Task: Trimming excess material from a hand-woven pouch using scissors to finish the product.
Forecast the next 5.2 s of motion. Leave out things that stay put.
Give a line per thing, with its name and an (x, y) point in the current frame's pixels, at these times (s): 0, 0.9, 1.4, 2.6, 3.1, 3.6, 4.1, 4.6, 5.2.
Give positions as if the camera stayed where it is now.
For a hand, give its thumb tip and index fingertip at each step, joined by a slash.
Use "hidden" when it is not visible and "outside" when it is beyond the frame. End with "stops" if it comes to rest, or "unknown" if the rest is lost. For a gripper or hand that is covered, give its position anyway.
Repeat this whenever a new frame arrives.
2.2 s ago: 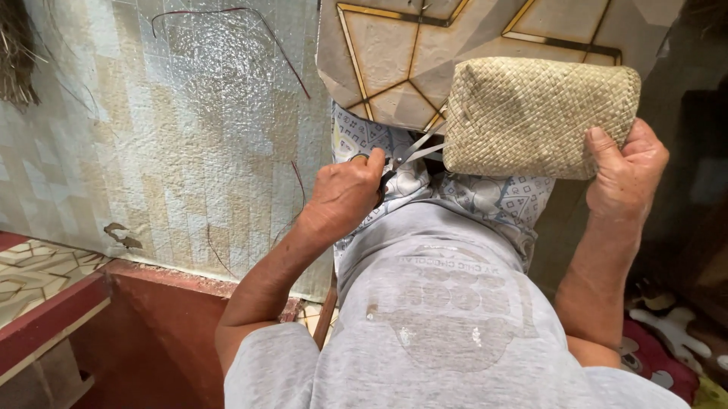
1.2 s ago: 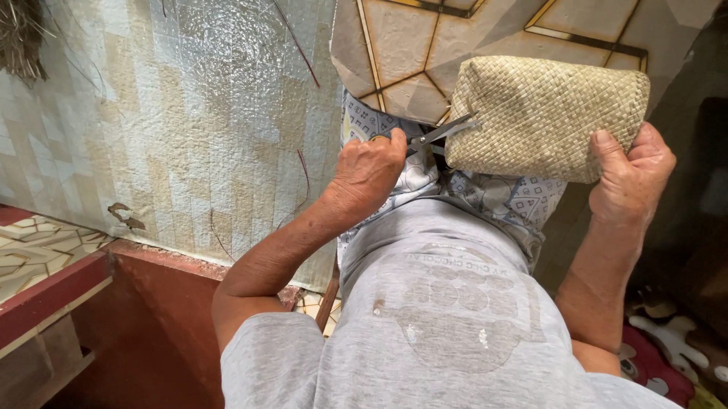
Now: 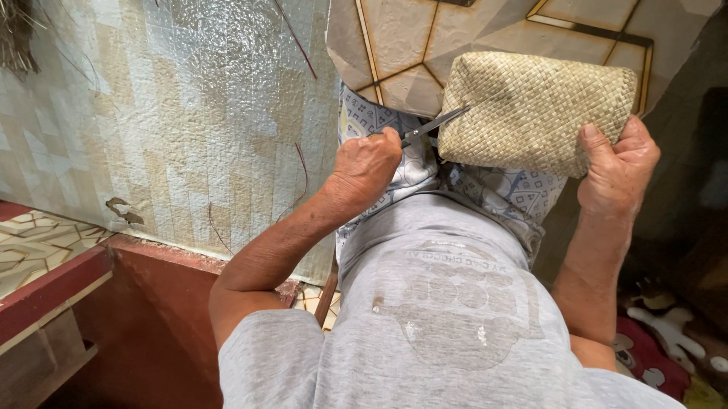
woven straw pouch: (536, 114) (531, 79) (529, 105) (527, 103) (521, 121) (499, 137) (496, 135) (489, 128) (495, 126)
black-handled scissors: (416, 133) (414, 84) (419, 101) (404, 68) (407, 61) (412, 63) (442, 90) (429, 99) (447, 53)
left hand: (384, 148)/(384, 151) (451, 123)/(438, 86) (453, 143)/(442, 105) (449, 111)/(425, 58) (457, 105)/(434, 49) (461, 103)/(441, 51) (473, 120)/(451, 58) (470, 104)/(445, 66) (471, 72)/(444, 27)
right hand: (584, 130)/(596, 114) (579, 95)/(666, 53) (627, 89)/(620, 94) (539, 175)/(552, 160) (535, 184)/(546, 165) (526, 201)/(513, 176) (506, 194)/(497, 163) (496, 182)/(491, 153) (486, 183)/(487, 160)

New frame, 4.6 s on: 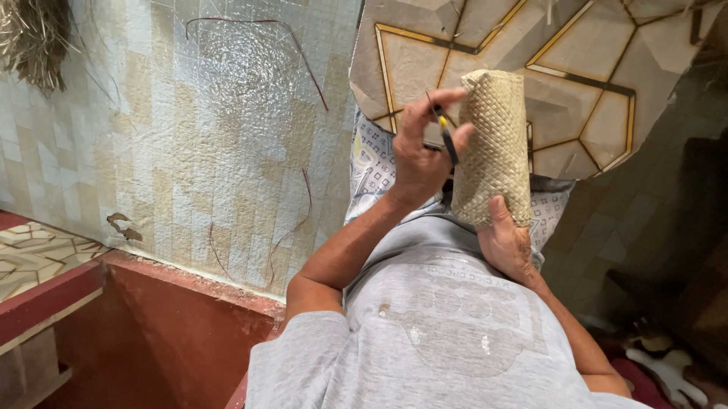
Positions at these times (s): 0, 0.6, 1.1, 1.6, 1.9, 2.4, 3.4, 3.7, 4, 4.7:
woven straw pouch: (493, 148) (497, 147) (500, 142) (506, 145) (506, 144) (508, 143) (508, 141) (508, 141) (509, 139) (513, 149)
black-handled scissors: (441, 119) (457, 82) (454, 95) (438, 140) (438, 128) (436, 135) (440, 122) stops
left hand: (477, 126)/(457, 92) (477, 99)/(456, 60) (475, 109)/(463, 75) (432, 165)/(411, 135) (429, 152)/(409, 129) (433, 163)/(407, 134) (429, 151)/(411, 119) (417, 143)/(406, 117) (424, 148)/(410, 132) (435, 153)/(412, 121)
right hand: (497, 198)/(493, 171) (487, 199)/(488, 179) (490, 194)/(489, 177) (489, 191)/(484, 178) (489, 191)/(486, 174) (493, 186)/(488, 172) (491, 187)/(486, 174) (492, 187)/(487, 174) (492, 186)/(487, 174) (522, 200)/(528, 174)

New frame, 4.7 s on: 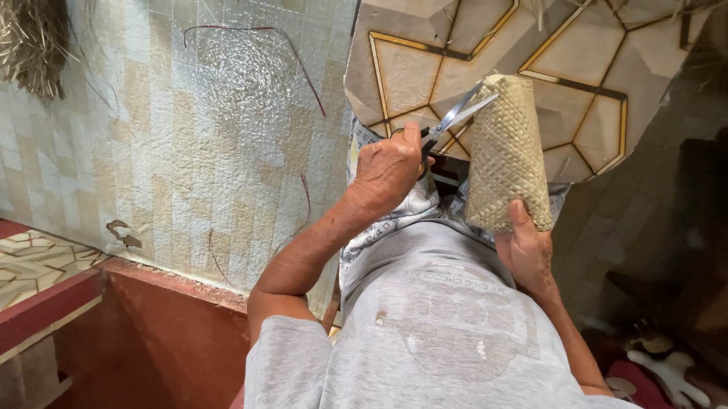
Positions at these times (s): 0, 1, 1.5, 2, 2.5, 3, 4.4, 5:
woven straw pouch: (507, 153) (507, 154) (515, 155) (533, 170) (552, 140) (547, 134) (561, 125) (570, 130)
black-handled scissors: (437, 132) (439, 130) (429, 119) (443, 94) (450, 96) (439, 84) (447, 118) (432, 121)
left hand: (431, 159)/(407, 127) (430, 154)/(411, 127) (444, 151)/(426, 130) (462, 148)/(474, 91) (473, 137)/(463, 91) (473, 130)/(457, 87) (473, 153)/(461, 119) (468, 154)/(455, 118)
right hand: (518, 205)/(523, 178) (515, 205)/(517, 178) (535, 203)/(532, 179) (614, 204)/(596, 191) (573, 196)/(607, 161) (581, 180)/(601, 152) (527, 174)/(527, 162) (514, 177)/(527, 157)

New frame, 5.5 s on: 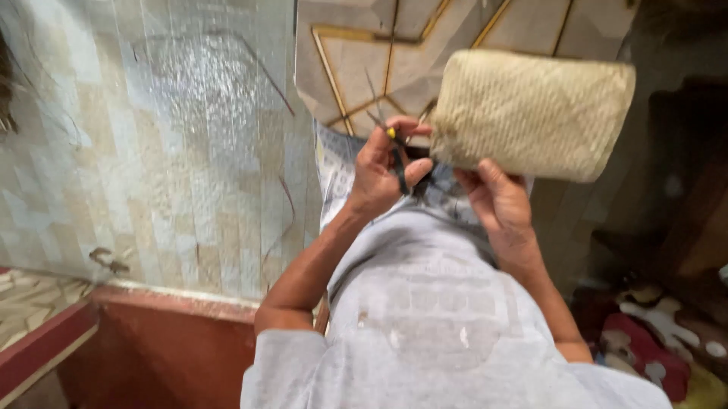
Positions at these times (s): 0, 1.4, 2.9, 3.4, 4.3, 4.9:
woven straw pouch: (532, 115) (531, 95) (498, 82) (493, 82) (497, 86) (498, 86)
black-handled scissors: (391, 134) (441, 127) (387, 169) stops
left hand: (437, 159)/(416, 118) (446, 141)/(432, 97) (397, 201)/(371, 174) (367, 188)/(361, 176) (362, 187)/(361, 166) (364, 189)/(357, 172)
right hand: (484, 161)/(496, 143) (475, 146)/(484, 125) (457, 140)/(467, 134) (462, 141)/(468, 136) (454, 145)/(464, 136) (451, 146)/(463, 135)

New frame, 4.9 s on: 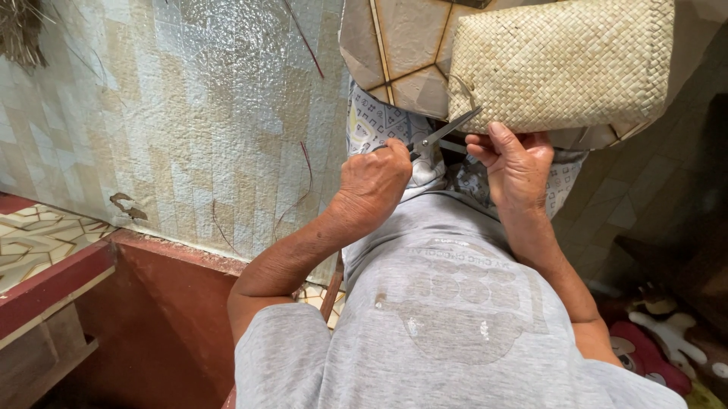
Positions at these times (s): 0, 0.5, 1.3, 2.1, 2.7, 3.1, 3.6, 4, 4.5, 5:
woven straw pouch: (561, 64) (568, 67) (568, 65) (557, 71) (567, 67) (583, 73) stops
black-handled scissors: (423, 143) (425, 84) (447, 73) (486, 88) (466, 51) (442, 131) (430, 143) (436, 137) (435, 137) (441, 135)
left hand: (395, 163)/(390, 144) (447, 120)/(439, 77) (464, 88)/(452, 54) (451, 110)/(470, 61) (437, 66)/(436, 10) (430, 172)/(414, 140) (409, 160)/(404, 141) (418, 163)/(408, 132) (404, 152)/(405, 145) (408, 150)/(410, 152)
right hand: (496, 126)/(510, 116) (503, 133)/(516, 115) (496, 134)/(519, 105) (487, 134)/(508, 108) (495, 129)/(509, 107) (519, 121)/(535, 115) (520, 120)/(532, 111) (515, 123)/(529, 113) stops

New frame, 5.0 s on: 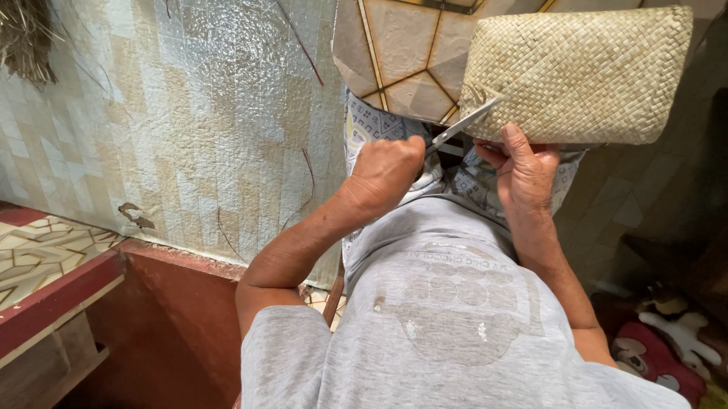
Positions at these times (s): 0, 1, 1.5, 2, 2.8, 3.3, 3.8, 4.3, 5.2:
woven straw pouch: (574, 77) (560, 74) (583, 72) (578, 70) (572, 72) (567, 73) (569, 73) (575, 68) (579, 70)
black-handled scissors: (438, 141) (500, 93) (465, 71) (448, 46) (484, 96) (496, 93) (436, 65) (476, 86) (424, 141)
left hand: (406, 156)/(408, 158) (455, 97)/(471, 47) (446, 102)/(462, 57) (462, 80)/(441, 38) (444, 121)/(468, 71) (459, 102)/(472, 67) (434, 85)/(437, 49) (462, 105)/(462, 66) (398, 166)/(396, 155)
right hand: (511, 128)/(526, 117) (493, 135)/(507, 115) (520, 132)/(531, 113) (517, 132)/(526, 112) (502, 134)/(521, 112) (495, 130)/(511, 109) (522, 127)/(523, 111) (514, 127)/(530, 104) (516, 122)/(529, 115)

